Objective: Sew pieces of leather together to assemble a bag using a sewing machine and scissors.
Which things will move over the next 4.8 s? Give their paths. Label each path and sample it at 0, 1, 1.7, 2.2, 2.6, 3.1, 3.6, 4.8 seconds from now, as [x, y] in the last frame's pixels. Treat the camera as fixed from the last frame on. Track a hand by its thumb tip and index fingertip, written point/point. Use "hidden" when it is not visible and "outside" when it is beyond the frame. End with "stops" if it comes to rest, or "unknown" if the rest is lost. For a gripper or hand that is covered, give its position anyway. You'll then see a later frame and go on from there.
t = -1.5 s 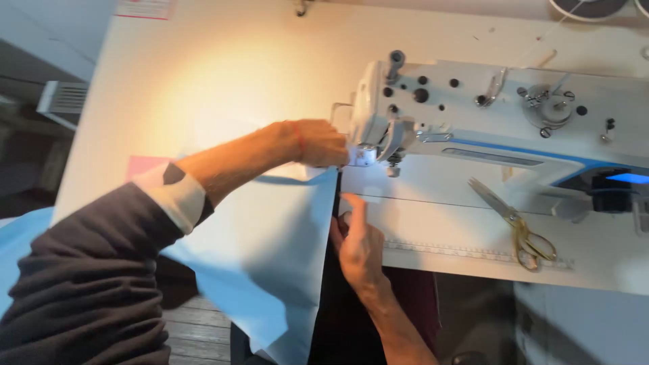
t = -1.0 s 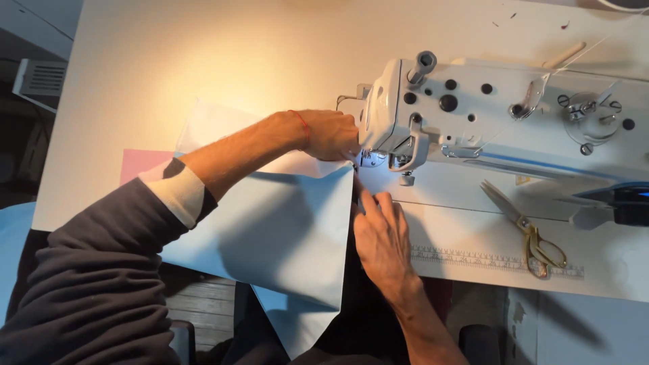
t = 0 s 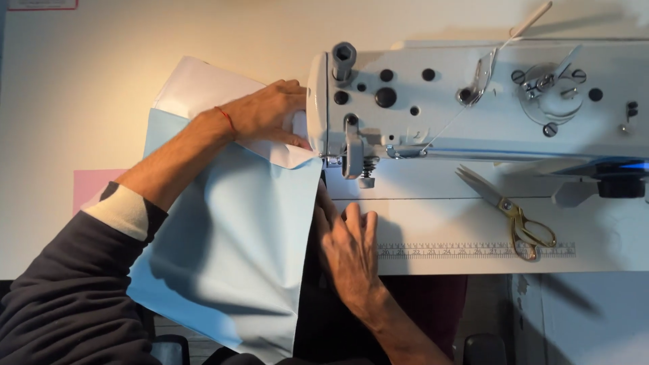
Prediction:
light blue, white and black leather bag panels: [235, 218] [236, 233] [238, 236] [245, 237] [242, 234] [244, 222] [250, 213] [253, 215]
left hand: [306, 150]/[319, 115] [329, 164]/[319, 132] [321, 162]/[322, 148] [314, 138]/[319, 129] [314, 139]/[310, 134] [314, 132]/[317, 120] [321, 134]/[332, 105] [318, 142]/[331, 119]
right hand: [333, 233]/[321, 194] [334, 231]/[325, 184] [336, 225]/[331, 186] [340, 219]/[333, 173] [336, 220]/[330, 172] [330, 219]/[327, 177] [331, 211]/[327, 183] [331, 207]/[327, 187]

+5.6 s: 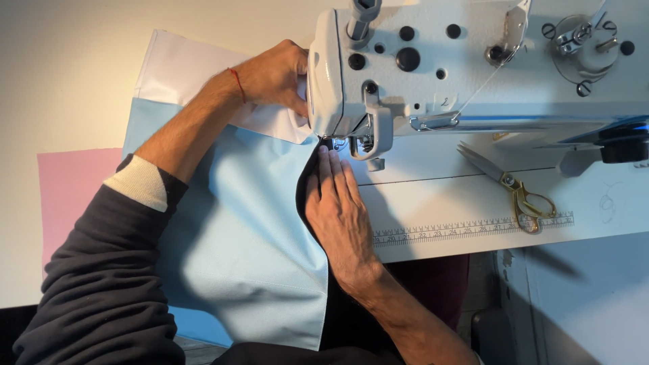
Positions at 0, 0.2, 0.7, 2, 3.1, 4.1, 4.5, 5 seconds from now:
light blue, white and black leather bag panels: [241, 198] [243, 195] [240, 193] [241, 216] [223, 216] [220, 204] stops
left hand: [310, 119]/[322, 94] [310, 121]/[322, 95] [314, 116]/[324, 92] [279, 165]/[284, 159] [322, 196]/[316, 159] [319, 204]/[315, 153] stops
right hand: [324, 188]/[321, 169] [322, 186]/[322, 169] [323, 185]/[321, 167] [327, 190]/[326, 164] [353, 204]/[344, 175] [336, 226]/[331, 192] [335, 221]/[335, 188] [335, 224]/[336, 190]

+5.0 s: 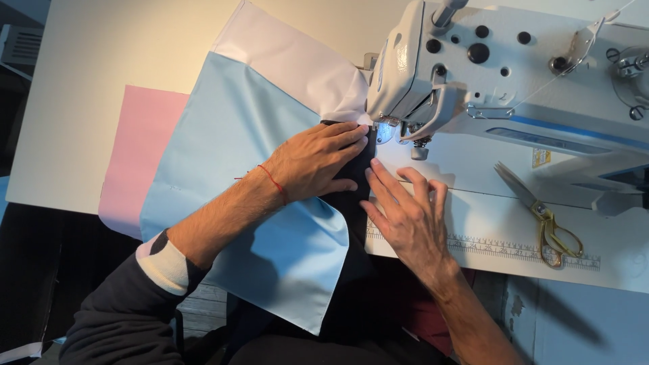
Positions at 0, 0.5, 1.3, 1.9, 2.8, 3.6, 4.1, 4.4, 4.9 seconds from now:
light blue, white and black leather bag panels: [262, 167] [261, 166] [260, 166] [259, 169] [261, 170] [274, 180] [264, 173] [272, 178] [269, 174]
left hand: [354, 188]/[359, 141] [355, 186]/[360, 139] [354, 186]/[358, 141] [355, 186]/[359, 141] [355, 185]/[358, 140] [348, 295]/[350, 239] [352, 251]/[337, 234] [363, 265]/[341, 221] [367, 236]/[355, 207]
right hand: [365, 210]/[373, 177] [366, 207]/[373, 173] [434, 141]/[427, 128] [561, 210]/[598, 192] [537, 231]/[572, 222] [410, 281]/[383, 277] [349, 250]/[336, 244] [359, 256]/[354, 258] [353, 270]/[348, 276]

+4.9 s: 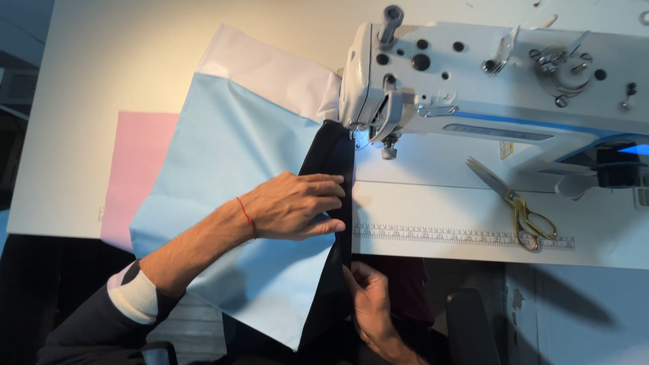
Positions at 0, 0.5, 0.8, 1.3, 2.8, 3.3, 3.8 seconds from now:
light blue, white and black leather bag panels: [251, 182] [250, 181] [252, 184] [251, 176] [243, 171] stops
left hand: [342, 230]/[332, 205] [335, 230]/[326, 207] [332, 230]/[330, 206] [331, 219]/[336, 193] [334, 133]/[327, 132] [350, 104]/[351, 79] [344, 99]/[335, 97]
right hand: [341, 270]/[337, 276] [338, 274]/[341, 286] [341, 280]/[346, 292] [341, 272]/[335, 271] [347, 230]/[340, 189] stops

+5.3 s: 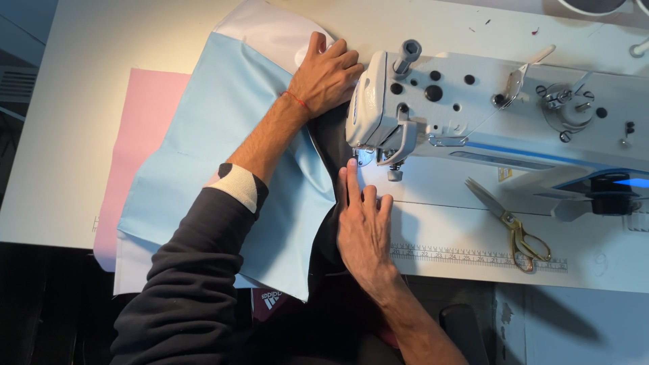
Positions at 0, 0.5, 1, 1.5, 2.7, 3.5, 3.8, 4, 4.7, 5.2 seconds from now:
light blue, white and black leather bag panels: [241, 152] [240, 155] [241, 159] [237, 157] [246, 132] [252, 134] [243, 156] [242, 166] [236, 167] [229, 169]
left hand: [363, 80]/[348, 76] [360, 77]/[351, 76] [369, 89]/[364, 74] [364, 82]/[361, 72] [373, 73]/[363, 50] [361, 71]/[359, 61] [307, 299]/[320, 281] [295, 268]/[312, 257] [277, 273]/[305, 254] [286, 264]/[292, 255]
right hand: [350, 214]/[350, 170] [350, 242]/[351, 225] [349, 247]/[345, 215] [346, 246]/[343, 217] [354, 220]/[349, 187] [340, 262]/[345, 230] [345, 300]/[347, 274] [347, 299]/[344, 279] [343, 300]/[339, 280] [319, 276]/[321, 267]

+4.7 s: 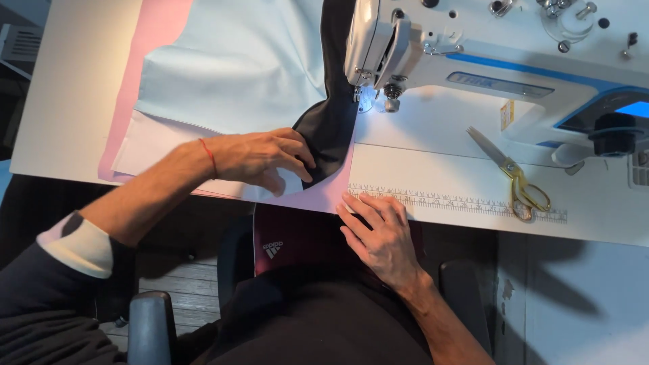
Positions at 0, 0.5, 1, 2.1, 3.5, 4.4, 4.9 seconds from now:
light blue, white and black leather bag panels: [243, 79] [236, 76] [246, 85] [258, 97] [257, 112] [259, 103] [257, 100]
left hand: [280, 199]/[308, 182] [289, 183]/[295, 172] [302, 220]/[319, 179] [321, 221]/[328, 211] [329, 221]/[326, 213] [329, 223]/[330, 212] [370, 206]/[357, 203]
right hand: [344, 231]/[341, 209] [321, 201]/[323, 191] [324, 200]/[326, 197] [291, 236]/[282, 214] [273, 276]/[269, 262] [364, 173]/[371, 158] [347, 201]/[354, 180]

